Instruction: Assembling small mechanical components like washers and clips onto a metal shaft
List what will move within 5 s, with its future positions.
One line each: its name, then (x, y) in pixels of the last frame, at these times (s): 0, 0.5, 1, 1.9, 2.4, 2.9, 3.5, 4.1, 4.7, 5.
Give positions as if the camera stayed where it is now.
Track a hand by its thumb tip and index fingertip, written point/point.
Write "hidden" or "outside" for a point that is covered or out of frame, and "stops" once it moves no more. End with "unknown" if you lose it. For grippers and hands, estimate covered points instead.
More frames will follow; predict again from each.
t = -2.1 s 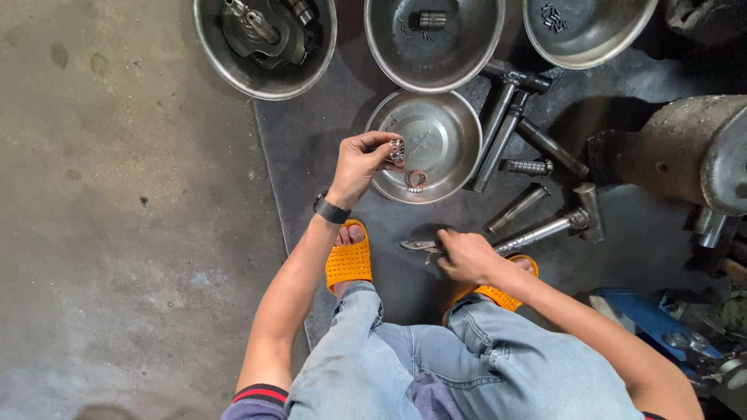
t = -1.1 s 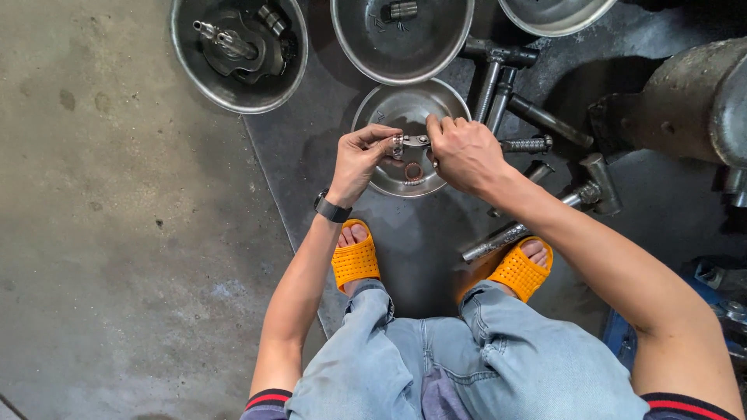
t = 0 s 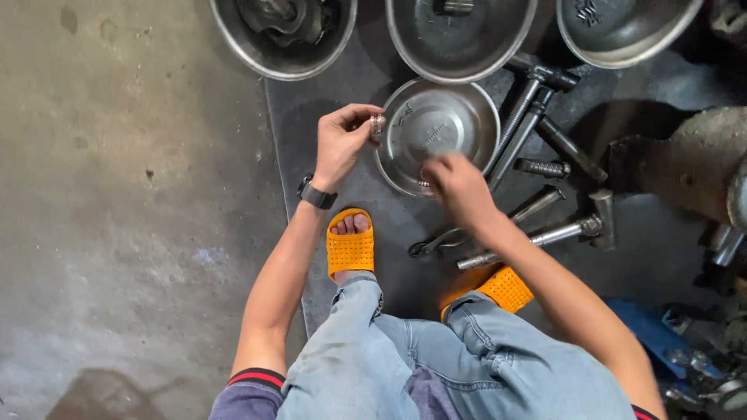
silver needle bearing cage: (377, 128) (379, 130) (403, 144) (395, 142) (398, 150) (410, 147) (417, 146) (422, 146) (379, 135) (371, 136)
metal pliers: (437, 243) (437, 243) (437, 243) (437, 243) (437, 243) (448, 238) (449, 149) (453, 159) (447, 247) (447, 247)
left hand: (384, 118)/(383, 110) (377, 126)/(383, 116) (400, 138)/(403, 128) (398, 134)/(398, 126) (400, 143)/(404, 134) (412, 140)/(413, 134) (424, 141)/(425, 133) (426, 140)/(426, 130) (387, 126)/(386, 120) (373, 130)/(376, 123)
right hand: (428, 177)/(425, 168) (412, 137)/(408, 130) (407, 137)/(407, 125) (407, 138)/(408, 125) (430, 180)/(429, 180) (442, 252)/(450, 244) (459, 162)/(463, 139) (461, 175)/(462, 150) (423, 161)/(428, 154) (403, 134)/(408, 129)

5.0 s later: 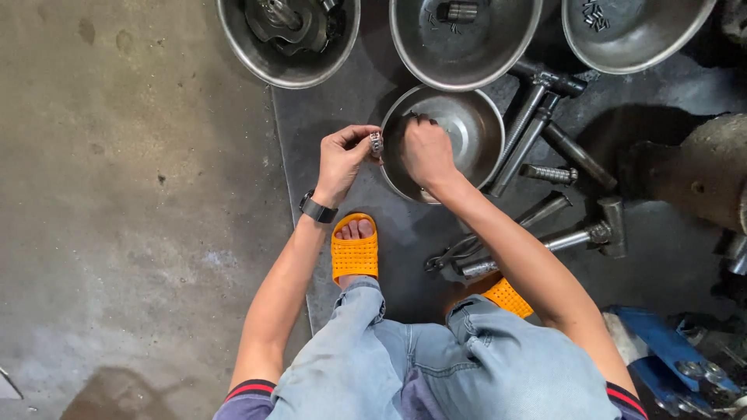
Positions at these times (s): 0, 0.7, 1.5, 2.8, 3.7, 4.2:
silver needle bearing cage: (376, 144) (403, 148) (388, 148) (405, 147) (415, 153) (428, 158)
metal pliers: (451, 254) (451, 254) (451, 254) (442, 256) (445, 153) (449, 158)
left hand: (378, 137)/(380, 131) (401, 144)/(404, 136) (390, 139)/(392, 133) (406, 140)/(410, 135) (418, 145)/(422, 140) (425, 152)/(428, 145)
right hand: (409, 140)/(413, 136) (405, 143)/(409, 132) (420, 142)/(423, 132) (456, 271)/(451, 248) (461, 163)/(466, 133) (461, 176)/(468, 157)

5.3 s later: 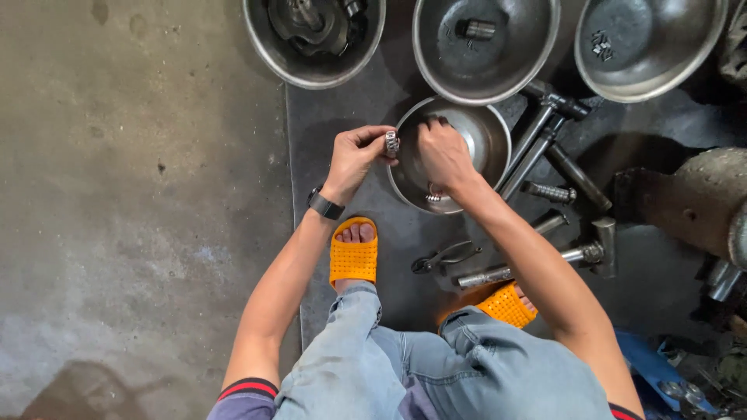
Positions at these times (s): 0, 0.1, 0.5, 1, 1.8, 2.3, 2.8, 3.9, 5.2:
silver needle bearing cage: (391, 144) (397, 143) (413, 149) (415, 154) (402, 152) (412, 157) (423, 163) (425, 163) (407, 152)
metal pliers: (441, 257) (441, 257) (441, 257) (441, 257) (441, 257) (441, 257) (441, 257) (459, 165) (447, 259)
left hand: (390, 138)/(395, 130) (397, 137)/(401, 129) (412, 144)/(419, 133) (417, 148)/(423, 138) (403, 146)/(407, 139) (415, 151)/(417, 144) (424, 157)/(426, 150) (430, 158)/(431, 150) (412, 146)/(413, 139)
right hand: (427, 146)/(426, 137) (426, 143)/(429, 135) (430, 143)/(433, 128) (427, 146)/(431, 134) (425, 143)/(435, 138) (426, 149)/(427, 137) (452, 172)/(452, 177) (471, 172)/(477, 152) (440, 199)/(439, 197)

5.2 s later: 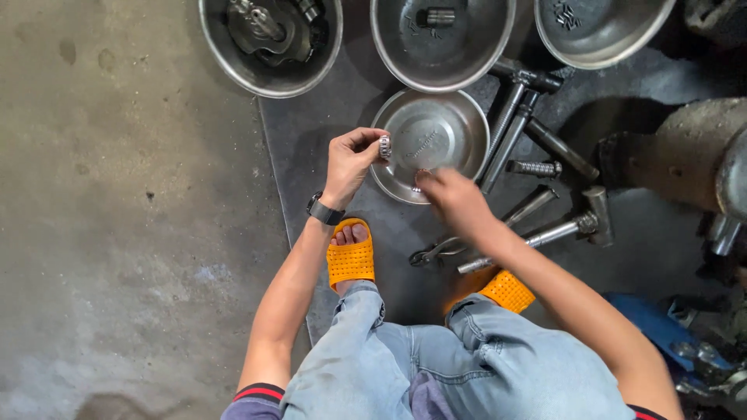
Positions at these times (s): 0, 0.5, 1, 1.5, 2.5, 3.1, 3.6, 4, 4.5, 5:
silver needle bearing cage: (384, 147) (385, 144) (392, 151) (385, 148) (399, 145) (399, 153) (406, 155) (409, 158) (411, 160) (279, 132)
metal pliers: (437, 250) (437, 250) (437, 250) (437, 250) (435, 253) (456, 212) (435, 154) (433, 158) (433, 161) (443, 233)
left hand: (387, 141)/(388, 134) (385, 141)/(389, 130) (392, 145)/(395, 137) (386, 142)/(387, 136) (403, 145)/(401, 138) (400, 145)/(401, 141) (405, 148)/(407, 142) (410, 152)/(412, 145) (410, 156)/(411, 147) (291, 141)/(294, 137)
right hand: (424, 190)/(423, 188) (415, 140)/(414, 130) (400, 140)/(403, 134) (408, 136)/(406, 127) (444, 247)/(433, 239) (451, 220)/(463, 216) (446, 163)/(450, 130) (449, 166)/(450, 139) (446, 167)/(448, 134) (458, 248)/(451, 227)

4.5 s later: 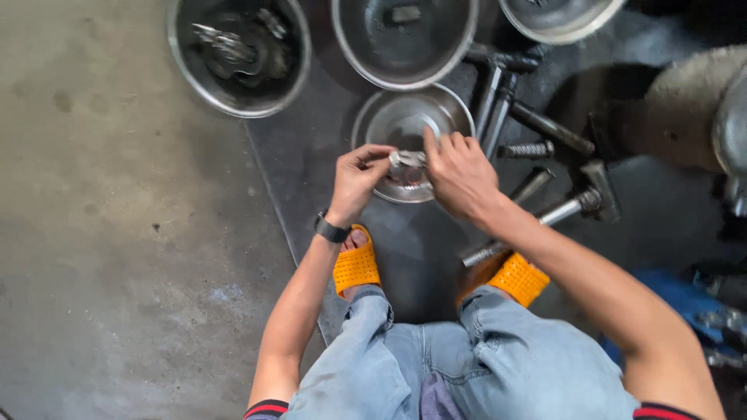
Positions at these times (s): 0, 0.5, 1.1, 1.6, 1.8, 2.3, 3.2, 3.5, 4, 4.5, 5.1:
silver needle bearing cage: (394, 161) (259, 152) (271, 116) (280, 91) (283, 82) (283, 82) (283, 82) (283, 82) hidden hidden hidden
metal pliers: (418, 160) (443, 229) stops
copper bearing cage: (411, 177) (411, 177) (411, 177) (370, 209) (370, 208) hidden hidden hidden hidden (373, 130) (559, 41)
shallow steel bowl: (413, 141) (413, 141) (413, 141) (413, 141) (413, 141) (413, 141) (413, 141) (413, 141) (366, 145) (565, 16) outside
copper-colored connecting rod: hidden hidden hidden outside outside outside outside outside (213, 99) stops
short steel crank pin: hidden hidden hidden outside outside hidden hidden hidden hidden (596, 175) outside
left hand: (394, 158)/(394, 148) (273, 159)/(276, 155) (281, 96)/(279, 100) (378, 176)/(404, 200) (396, 182)/(396, 207) (381, 201)/(376, 191) (349, 191)/(350, 188) (363, 191)/(355, 162) (339, 194)/(349, 187) (407, 54)/(419, 78) outside
right hand: (432, 163)/(429, 131) (461, 242)/(451, 222) (445, 195)/(450, 185) (480, 169)/(485, 161) outside outside outside outside outside/(391, 3) (611, 131)/(572, 135) outside

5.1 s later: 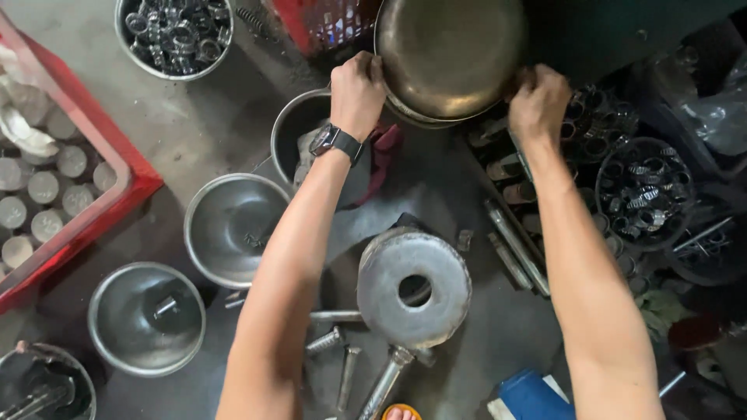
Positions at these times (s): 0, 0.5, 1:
copper bearing cage: (269, 213) (364, 102) (386, 277)
shallow steel bowl: (451, 56) (445, 28) (445, 28)
short steel crank pin: (449, 196) (538, 106) (467, 215)
left hand: (373, 59)/(380, 74) (370, 76)/(370, 73) (384, 280)/(391, 272)
right hand: (527, 72)/(528, 88) (550, 70)/(544, 72) (454, 226)/(472, 199)

